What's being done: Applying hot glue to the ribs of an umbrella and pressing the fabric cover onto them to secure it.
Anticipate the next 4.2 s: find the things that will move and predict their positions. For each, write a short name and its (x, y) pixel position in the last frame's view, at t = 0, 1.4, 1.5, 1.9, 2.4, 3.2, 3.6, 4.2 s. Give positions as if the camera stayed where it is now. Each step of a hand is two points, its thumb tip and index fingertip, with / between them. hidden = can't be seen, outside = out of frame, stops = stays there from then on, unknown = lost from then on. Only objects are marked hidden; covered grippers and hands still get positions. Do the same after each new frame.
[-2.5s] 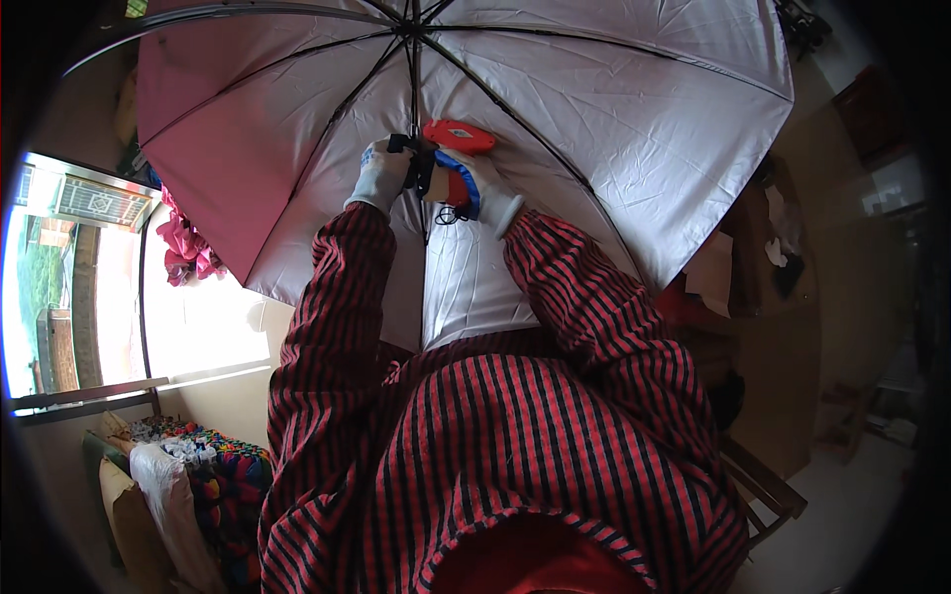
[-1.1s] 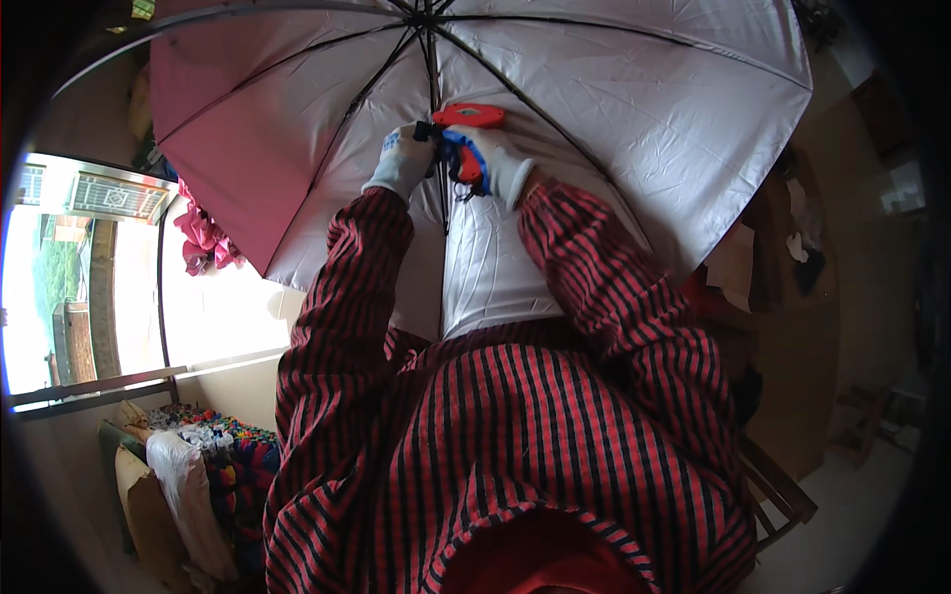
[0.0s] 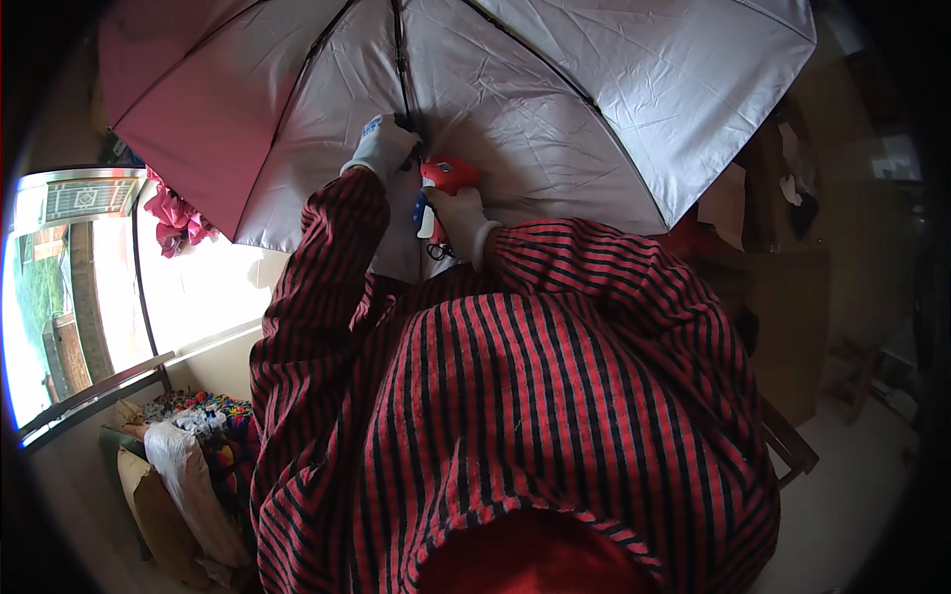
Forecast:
open pink and silver umbrella: (446, 77) (421, 53) (422, 50) (422, 47) (422, 43) (423, 33) stops
red glue gun: (450, 175) (486, 83) (490, 88) (490, 89) (484, 90) (428, 76) (432, 70) (427, 63)
left hand: (418, 137)/(409, 137) (268, 108)/(261, 106) (287, 112)/(271, 107) (415, 174)/(392, 141) (408, 156)/(395, 137) (391, 88)/(383, 86) (383, 88)/(378, 87) (389, 88)/(386, 87)
right hand: (425, 189)/(431, 195) (460, 100)/(463, 101) (468, 100)/(469, 100) (466, 106)/(467, 99) (462, 103)/(462, 97) (408, 92)/(406, 98) (415, 84)/(412, 86) (407, 75)/(410, 82)

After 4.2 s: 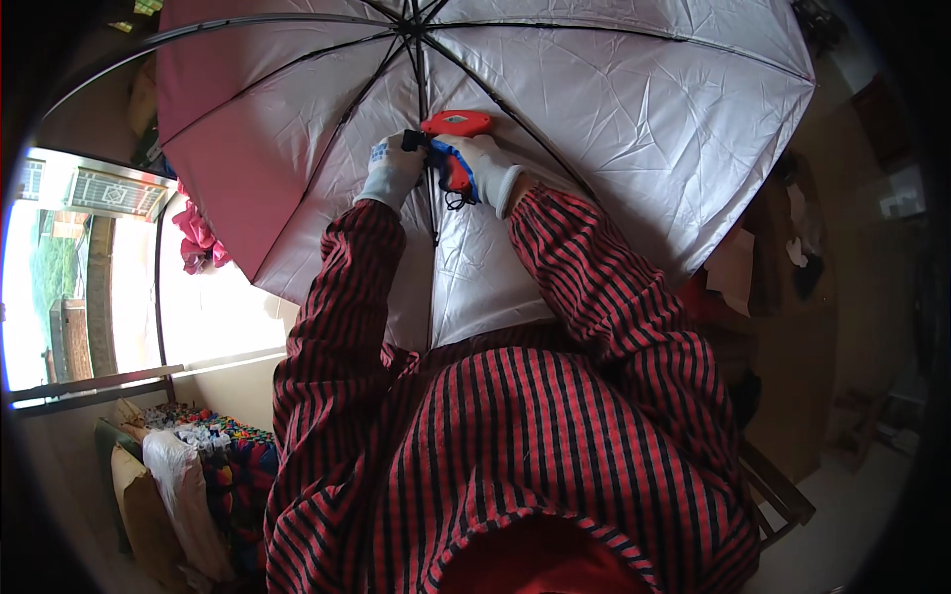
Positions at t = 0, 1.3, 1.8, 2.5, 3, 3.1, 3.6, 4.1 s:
open pink and silver umbrella: (452, 89) (461, 143) (461, 146) (460, 149) (460, 149) (461, 149) (462, 146) (425, 92)
red glue gun: (458, 125) (463, 240) (468, 237) (468, 239) (463, 239) (465, 240) (468, 236) (466, 171)
left hand: (422, 146)/(418, 145) (431, 202)/(420, 205) (430, 200)/(423, 204) (430, 199)/(424, 203) (429, 200)/(424, 206) (429, 198)/(422, 202) (431, 205)/(423, 205) (318, 144)/(311, 146)
right hand: (438, 136)/(441, 142) (442, 252)/(446, 256) (448, 246)/(439, 252) (449, 250)/(450, 255) (443, 253)/(446, 257) (446, 251)/(448, 255) (451, 244)/(446, 252) (445, 189)/(443, 186)

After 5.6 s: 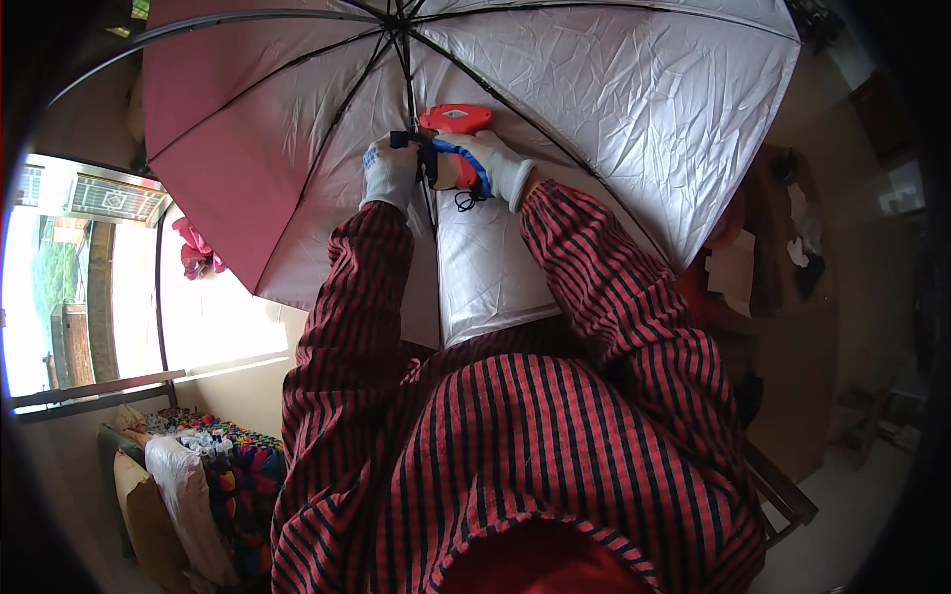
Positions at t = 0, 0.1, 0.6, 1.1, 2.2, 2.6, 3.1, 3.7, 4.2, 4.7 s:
open pink and silver umbrella: (443, 85) (442, 82) (442, 83) (441, 92) (462, 145) (462, 143) (456, 142) (418, 90) (451, 86) (456, 81)
red glue gun: (456, 120) (457, 119) (456, 119) (465, 122) (474, 238) (474, 239) (475, 232) (467, 184) (487, 128) (469, 123)
left hand: (412, 143)/(406, 144) (412, 143)/(408, 144) (415, 144)/(414, 143) (413, 144)/(411, 145) (434, 196)/(429, 202) (429, 200)/(422, 197) (429, 201)/(422, 197) (358, 159)/(355, 160) (418, 145)/(404, 127) (429, 135)/(421, 136)
right hand: (441, 133)/(438, 142) (440, 129)/(435, 140) (437, 127)/(430, 141) (447, 136)/(447, 146) (456, 245)/(449, 254) (457, 248)/(449, 255) (460, 241)/(448, 249) (450, 200)/(449, 199) (463, 143)/(465, 145) (448, 138)/(446, 139)

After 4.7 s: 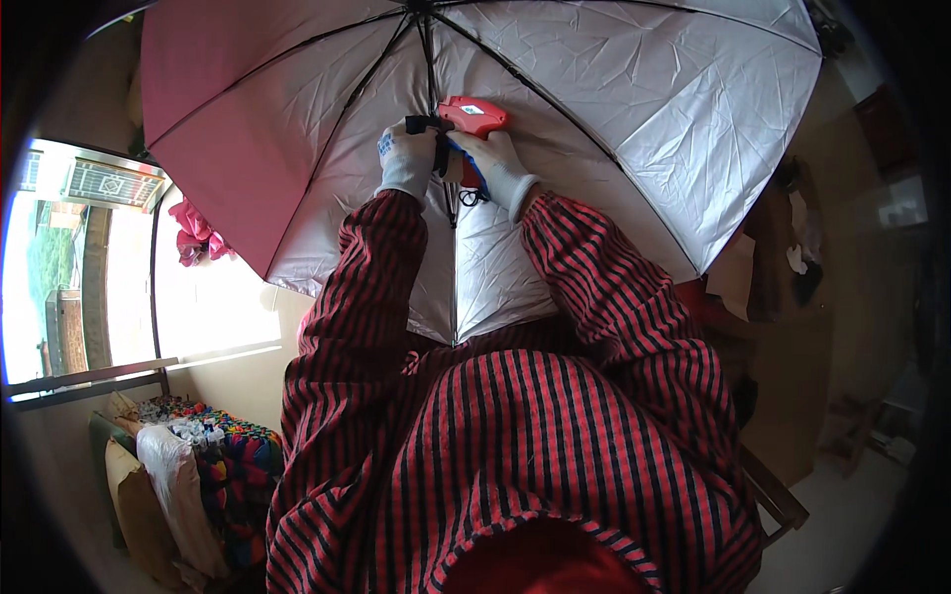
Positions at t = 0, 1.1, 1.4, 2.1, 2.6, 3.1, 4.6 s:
open pink and silver umbrella: (461, 74) (458, 76) (458, 77) (459, 74) (472, 137) stops
red glue gun: (473, 116) (475, 113) (474, 109) (471, 107) (497, 196) (482, 231) (487, 227)
right hand: (451, 130)/(449, 131) (456, 123)/(445, 130) (453, 129)/(440, 135) (448, 113)/(441, 127) (470, 203)/(466, 208) (460, 243)/(459, 248) (470, 235)/(460, 243)

